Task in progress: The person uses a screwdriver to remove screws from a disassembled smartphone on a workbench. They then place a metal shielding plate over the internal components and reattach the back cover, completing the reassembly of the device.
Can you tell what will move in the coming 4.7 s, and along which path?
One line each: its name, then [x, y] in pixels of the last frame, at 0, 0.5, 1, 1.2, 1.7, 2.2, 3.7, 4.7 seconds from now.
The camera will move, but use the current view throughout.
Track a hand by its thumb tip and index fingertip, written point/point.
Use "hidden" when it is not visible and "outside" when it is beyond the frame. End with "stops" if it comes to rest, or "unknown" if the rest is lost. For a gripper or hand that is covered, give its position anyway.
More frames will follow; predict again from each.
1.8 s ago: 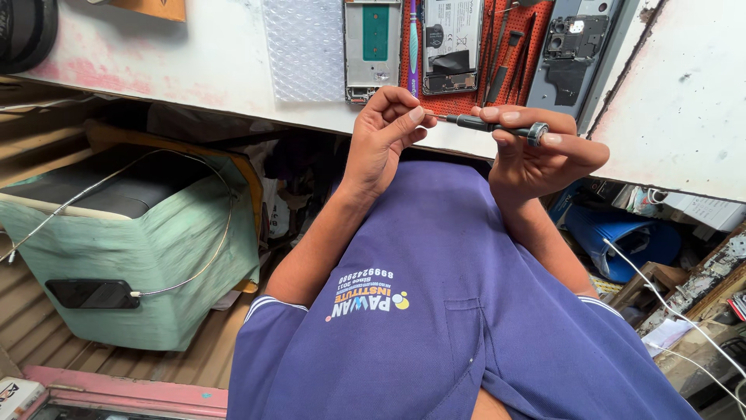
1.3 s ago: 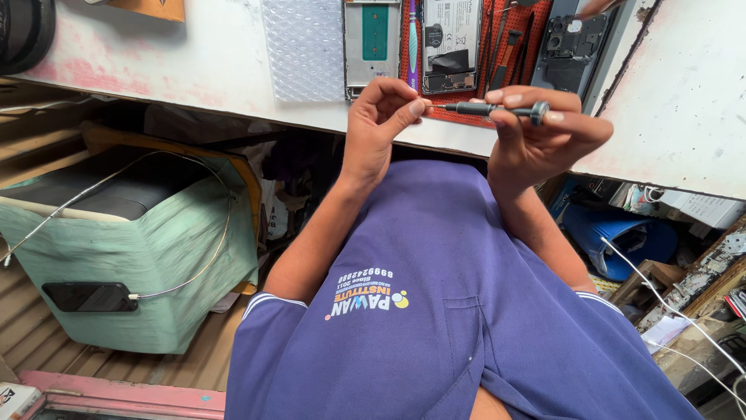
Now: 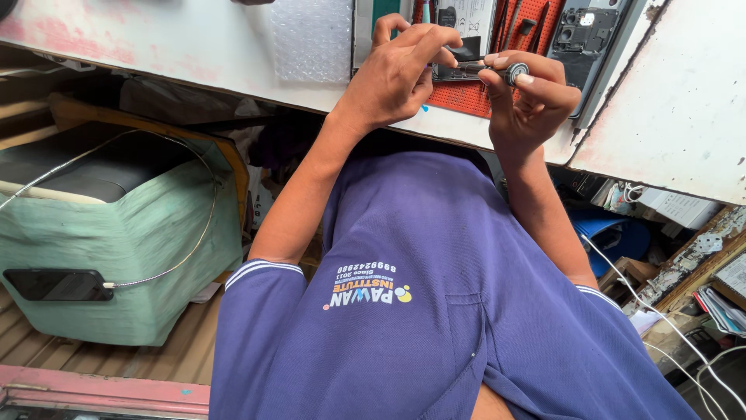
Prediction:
dark precision screwdriver: [499, 71] [481, 77] [474, 80] [470, 81] [458, 84] [458, 84] [468, 79] [643, 117]
left hand: [422, 69]/[453, 41] [412, 80]/[443, 50] [412, 87]/[435, 59] [411, 81]/[435, 57] [325, 52]/[322, 39] [305, 48]/[284, 32] [310, 46]/[293, 32] [547, 71]/[547, 61]
right hand: [481, 78]/[527, 80] [465, 84]/[509, 85] [460, 87]/[501, 88] [454, 89]/[497, 86] [450, 97]/[477, 88] [451, 96]/[478, 86] [454, 80]/[484, 77] [656, 117]/[694, 129]

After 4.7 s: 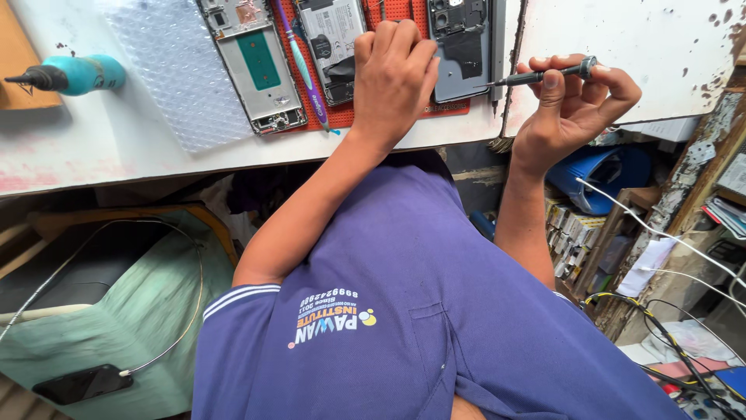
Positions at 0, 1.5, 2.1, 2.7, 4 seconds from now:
dark precision screwdriver: [543, 75] [451, 121] [447, 123] [436, 64] [417, 79]
left hand: [436, 60]/[431, 52] [372, 121]/[385, 120] [376, 130]/[378, 130] [381, 73]/[379, 62] [360, 101]/[371, 74]
right hand: [555, 72]/[595, 73] [459, 128]/[510, 121] [450, 130]/[504, 120] [432, 72]/[485, 60] [408, 88]/[448, 83]

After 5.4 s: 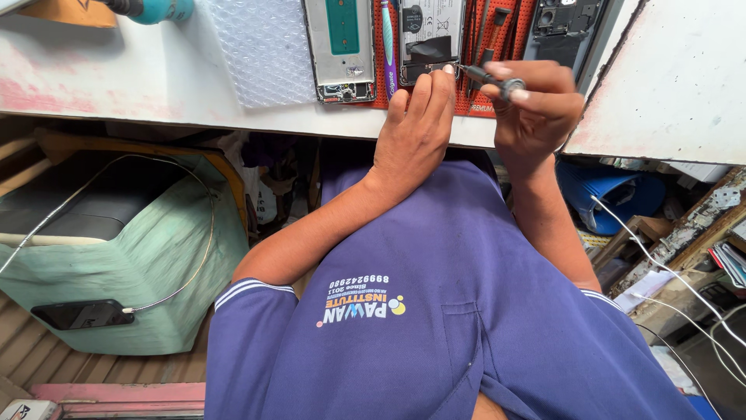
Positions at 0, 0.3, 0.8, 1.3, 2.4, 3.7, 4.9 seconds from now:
dark precision screwdriver: [493, 81] [495, 73] [497, 74] [494, 77] [494, 79] [486, 82] [527, 104]
left hand: [436, 109]/[443, 66] [437, 105]/[444, 62] [440, 107]/[445, 63] [439, 107]/[445, 64] [435, 107]/[444, 66] [433, 112]/[444, 69] [428, 92]/[433, 72]
right hand: [485, 89]/[524, 87] [482, 82]/[532, 82] [485, 87]/[533, 87] [480, 85]/[526, 88] [482, 85]/[524, 89] [478, 84]/[514, 88] [530, 96]/[554, 71]

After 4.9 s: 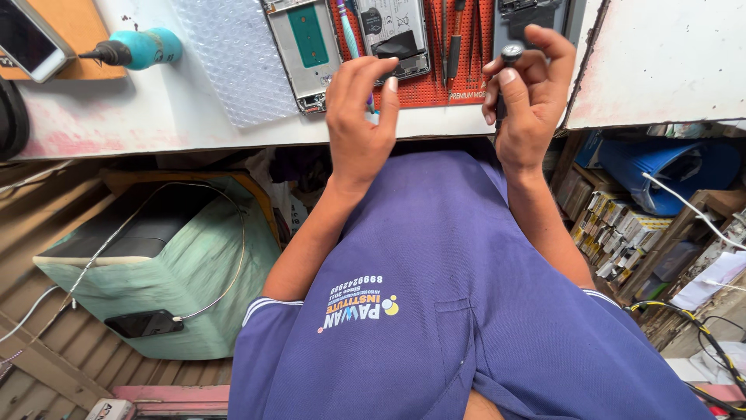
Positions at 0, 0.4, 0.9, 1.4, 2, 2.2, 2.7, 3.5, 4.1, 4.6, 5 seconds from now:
dark precision screwdriver: [507, 79] [620, 77] [630, 59] [645, 43] [568, 83] [566, 85] [527, 67] [463, 72] [463, 77] [458, 80] [453, 79]
left hand: [392, 84]/[391, 64] [410, 85]/[411, 73] outside outside [464, 65]/[476, 69] [461, 64]/[473, 68] [444, 76]/[440, 68] [411, 74]/[423, 62] [401, 83]/[412, 58] [404, 93]/[412, 55] [411, 102]/[412, 55]
right hand: [508, 70]/[531, 39] [638, 73]/[690, 73] [650, 54]/[701, 57] [671, 43]/[729, 46] [584, 91]/[655, 90] [580, 95]/[652, 95] [525, 79]/[595, 64] [456, 80]/[486, 74] [449, 88]/[484, 84] [448, 91]/[480, 84] [443, 100]/[476, 86]

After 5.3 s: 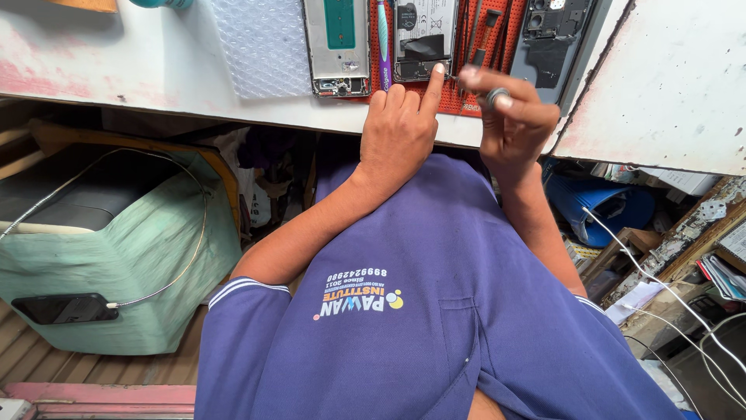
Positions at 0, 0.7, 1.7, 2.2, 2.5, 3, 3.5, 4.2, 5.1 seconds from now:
dark precision screwdriver: [485, 94] [478, 94] [490, 73] [490, 76] [526, 66] [477, 80] [477, 61] [452, 122] [548, 77]
opened smartphone with battery: [424, 21] [424, 21] [424, 21] [424, 21] [424, 21] [428, 15] [439, 13] [397, 66] outside
left hand: [421, 107]/[437, 63] [422, 108]/[437, 63] [423, 110]/[437, 62] [424, 110]/[438, 64] [436, 90]/[435, 50] [435, 71]/[407, 15] [439, 59]/[412, 17] outside [414, 21]/[472, 16]
right hand: [471, 101]/[505, 102] [467, 100]/[503, 101] [485, 78]/[520, 78] [484, 82]/[522, 83] [519, 55]/[548, 32] [469, 78]/[467, 53] [454, 60]/[455, 46] [452, 92]/[450, 74] [529, 46]/[529, 48]

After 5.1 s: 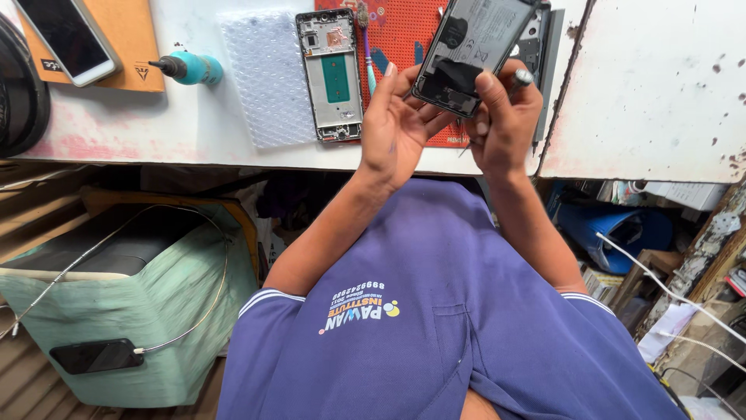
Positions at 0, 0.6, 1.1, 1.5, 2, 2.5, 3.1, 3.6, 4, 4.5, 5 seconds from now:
dark precision screwdriver: [504, 99] [496, 128] [482, 109] [535, 95] [549, 73] hidden hidden hidden [556, 89] [563, 100] [542, 109]
opened smartphone with battery: [478, 37] [458, 61] [428, 62] [410, 69] [413, 70] stops
black shielding plate: [528, 52] [528, 52] [528, 52] [528, 52] [512, 62] [510, 62] [514, 63] [509, 71] [513, 83] [525, 80] [516, 87]
left hand: [387, 68]/[434, 60] [437, 116]/[429, 67] [420, 118]/[410, 81] [409, 120]/[397, 92] [423, 130]/[384, 86] [442, 141]/[389, 87] [506, 58]/[514, 19] [500, 82]/[512, 40] [506, 78]/[511, 62] [510, 81]/[519, 71] [506, 87]/[518, 75]
right hand: [482, 77]/[484, 79] [484, 109]/[471, 92] [470, 111]/[465, 80] [521, 95]/[543, 62] [524, 83]/[540, 31] [519, 79]/[527, 32] [521, 78]/[529, 32] [519, 91]/[535, 49] [530, 94]/[543, 54] [552, 89]/[559, 71] [536, 105]/[539, 84]

